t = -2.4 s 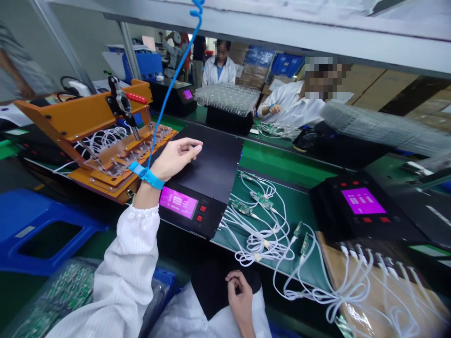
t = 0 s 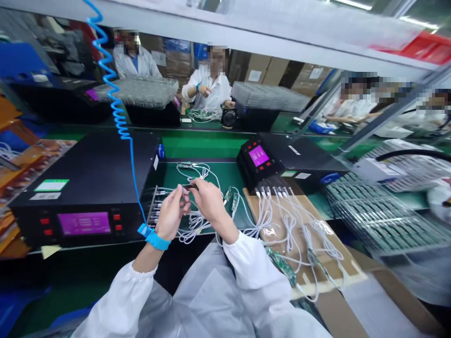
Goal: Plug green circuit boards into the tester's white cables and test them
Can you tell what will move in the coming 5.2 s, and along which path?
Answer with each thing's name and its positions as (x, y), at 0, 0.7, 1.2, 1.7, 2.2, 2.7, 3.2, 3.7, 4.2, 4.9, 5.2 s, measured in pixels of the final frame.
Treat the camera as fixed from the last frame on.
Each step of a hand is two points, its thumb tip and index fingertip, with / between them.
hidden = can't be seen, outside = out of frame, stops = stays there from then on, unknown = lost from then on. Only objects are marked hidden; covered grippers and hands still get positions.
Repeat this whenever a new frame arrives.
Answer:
green circuit board: (189, 188) (226, 158) (197, 179) (202, 176) (215, 160) (235, 159) (228, 156) (219, 153) (211, 150) (222, 148) (193, 156)
green circuit board: (199, 183) (199, 183) (190, 183) (197, 179) (210, 162) (235, 162) (227, 159) (219, 156) (211, 152) (222, 155) (193, 158)
bundle of white tester cables: (194, 221) (203, 213) (198, 213) (202, 213) (205, 211) (202, 215) (198, 219) (207, 216) (205, 216) (208, 215) (205, 218)
left hand: (184, 184)/(187, 194) (198, 189)/(198, 200) (183, 181)/(182, 180) (194, 173)/(195, 183) (209, 173)/(209, 178) (197, 180)/(198, 179) (189, 179)/(186, 175) (188, 160)/(192, 163) (196, 165)/(201, 172) (197, 177)/(194, 172) (194, 184)/(187, 177)
right hand: (190, 188)/(188, 187) (221, 152)/(224, 159) (196, 184)/(196, 177) (201, 177)/(196, 174) (208, 157)/(213, 163) (234, 150)/(236, 153) (179, 164)/(182, 157) (196, 163)/(193, 161) (207, 151)/(206, 152) (218, 139)/(221, 145) (187, 153)/(189, 151)

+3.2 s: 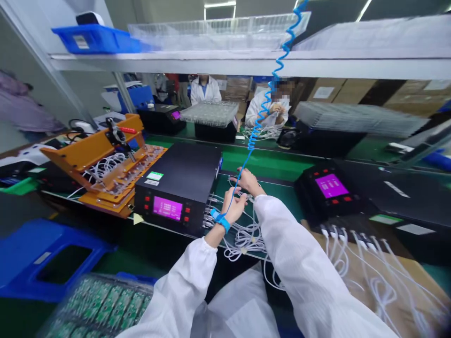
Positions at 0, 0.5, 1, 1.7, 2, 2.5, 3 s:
green circuit board: (288, 178) (278, 174) (269, 169) (280, 168) (246, 172) hidden hidden
green circuit board: (287, 181) (278, 176) (269, 171) (279, 175) (246, 173) hidden hidden
green circuit board: (233, 179) (233, 179) (233, 179) (233, 179) (233, 179) (238, 180) (256, 186)
bundle of white tester cables: (243, 237) (251, 236) (251, 234) (253, 234) (251, 236) (247, 234) (255, 236)
left hand: (245, 194)/(242, 189) (246, 176)/(249, 178) (254, 182)/(257, 189) (253, 193)/(248, 188) (251, 200)/(244, 191) (244, 185)/(235, 181) (244, 177)/(249, 179)
right hand: (234, 177)/(237, 171) (253, 180)/(250, 176) (266, 170)/(264, 170) (281, 159)/(283, 166) (243, 168)/(245, 166) (238, 183)/(232, 179) (251, 182)/(247, 177)

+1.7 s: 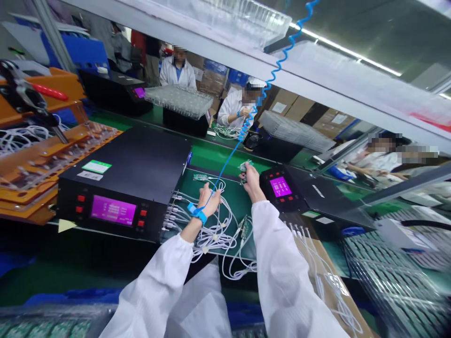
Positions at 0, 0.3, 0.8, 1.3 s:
green circuit board: (245, 168) (214, 169) hidden hidden
green circuit board: (243, 175) (214, 170) hidden hidden
green circuit board: (201, 177) (201, 177) (205, 176) (221, 183)
left hand: (219, 191)/(215, 186) (216, 198)/(211, 189) (211, 183)/(202, 178) (211, 174)/(216, 177)
right hand: (245, 160)/(247, 166) (211, 165)/(214, 163) (205, 179)/(199, 175) (218, 180)/(214, 175)

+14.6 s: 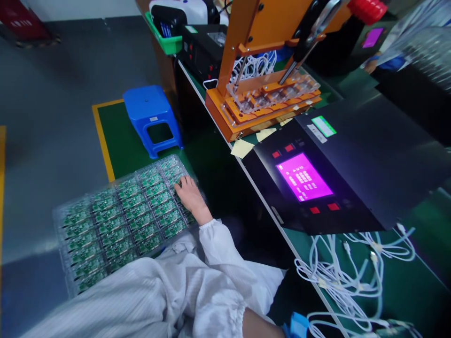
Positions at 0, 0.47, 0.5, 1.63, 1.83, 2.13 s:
right hand: (182, 189)/(177, 188) (179, 198)/(178, 196) (179, 198)/(178, 196) unknown

